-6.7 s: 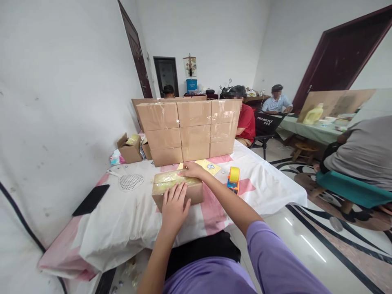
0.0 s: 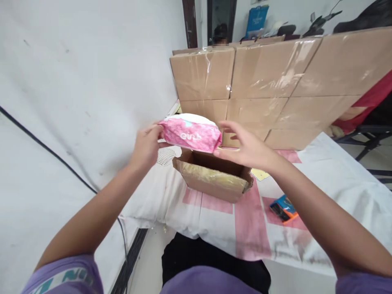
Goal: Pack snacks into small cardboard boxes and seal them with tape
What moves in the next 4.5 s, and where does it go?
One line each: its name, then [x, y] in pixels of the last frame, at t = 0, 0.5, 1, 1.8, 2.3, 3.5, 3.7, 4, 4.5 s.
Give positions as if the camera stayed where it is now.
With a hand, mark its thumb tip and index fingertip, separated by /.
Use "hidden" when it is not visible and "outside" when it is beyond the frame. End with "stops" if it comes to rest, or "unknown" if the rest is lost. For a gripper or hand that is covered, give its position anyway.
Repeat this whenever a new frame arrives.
small taped cardboard box: [213, 176] [216, 181] [215, 185] [216, 176] [213, 171] [221, 172] [219, 175] stops
pink and white soft pack: [190, 133] [221, 148] [221, 165] [212, 159] [213, 174] hidden hidden hidden hidden
orange and blue tape dispenser with yellow tape: [284, 209] [284, 209] [284, 209] [284, 209] [284, 209] [293, 203] [285, 199] [276, 199] [265, 208]
left hand: [164, 130]/[159, 138] [197, 176]/[194, 148] [194, 179]/[194, 170] [190, 176]/[199, 175] [190, 181]/[181, 158] [222, 182]/[220, 167] [230, 190]/[230, 179] [250, 213]/[251, 206] [268, 220]/[265, 223]
right hand: [218, 151]/[220, 125] [224, 148]/[228, 133] [222, 156]/[226, 149] [214, 167]/[215, 149] [235, 157]/[231, 156] [294, 202]/[298, 199] [283, 198]/[284, 189] [277, 197]/[274, 189] [273, 203]/[266, 209]

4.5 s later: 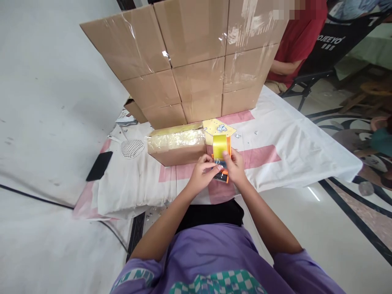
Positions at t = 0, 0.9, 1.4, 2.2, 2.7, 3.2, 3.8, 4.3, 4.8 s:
orange and blue tape dispenser with yellow tape: [221, 158] [238, 166] [219, 174] [238, 146] stops
left hand: [222, 165]/[223, 169] [198, 171]/[199, 177] [220, 174]/[199, 131] [185, 152]/[180, 136] [162, 150]/[143, 132] [178, 151]/[183, 144] stops
right hand: [223, 150]/[222, 158] [256, 147]/[240, 163] [232, 155]/[216, 164] [238, 133]/[246, 128] [169, 128]/[174, 134] [195, 109]/[198, 97] [224, 129]/[218, 128] [220, 126]/[222, 126] [223, 117]/[221, 120]

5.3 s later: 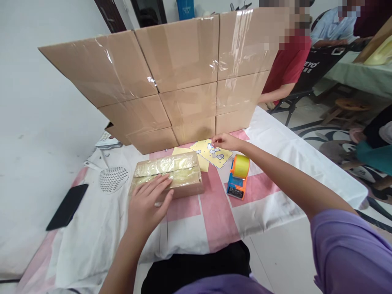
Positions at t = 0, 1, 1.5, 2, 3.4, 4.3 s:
small taped cardboard box: [168, 176] [184, 181] [184, 181] [184, 181] [174, 160] [273, 115]
left hand: [169, 189]/[172, 181] [228, 139]/[224, 138] unknown
right hand: [211, 146]/[215, 148] [228, 140]/[229, 147] [226, 156]/[225, 162] [226, 156]/[223, 161] [215, 183]/[215, 162] [263, 143]/[276, 136]

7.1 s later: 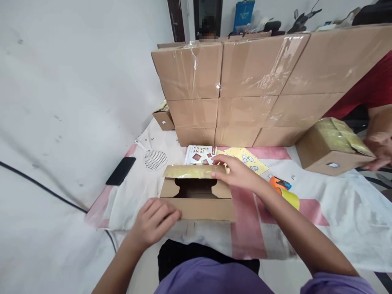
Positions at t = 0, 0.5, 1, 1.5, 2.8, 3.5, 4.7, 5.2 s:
small taped cardboard box: [197, 194] [201, 195] [202, 192] [198, 192] [199, 189] [198, 190] [198, 184] [197, 181]
white Super Meal snack packet: [200, 155] [197, 152] [195, 149] [237, 133] [201, 186] hidden hidden hidden
left hand: [176, 210]/[179, 214] [188, 223]/[189, 215] [176, 210]/[184, 192] [167, 208]/[171, 177] [176, 190]/[166, 166] [194, 203]/[198, 192] [197, 197]/[202, 185] [197, 198]/[202, 183]

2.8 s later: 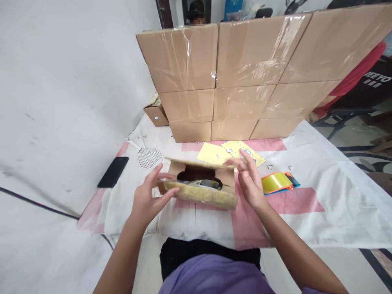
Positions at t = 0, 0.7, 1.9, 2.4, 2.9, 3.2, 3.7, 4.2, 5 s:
small taped cardboard box: [199, 186] [197, 187] [197, 180] [196, 178] stops
orange and blue tape dispenser with yellow tape: [279, 183] [279, 183] [279, 183] [279, 183] [301, 198] [325, 227] [316, 217] [300, 218] [287, 230]
left hand: [175, 189]/[163, 164] [194, 200]/[198, 189] [197, 194]/[202, 181] [197, 195]/[202, 180] [210, 207]/[220, 202] [277, 230]/[275, 202] [280, 224]/[281, 207] [270, 223]/[271, 221] [281, 239]/[278, 252]
right hand: [240, 173]/[232, 157] [270, 142]/[265, 143] [229, 179]/[234, 185] [268, 191]/[273, 198] [319, 191]/[309, 200] [319, 190]/[301, 207] [309, 237]/[285, 224] [311, 208]/[276, 195] [288, 196]/[268, 205]

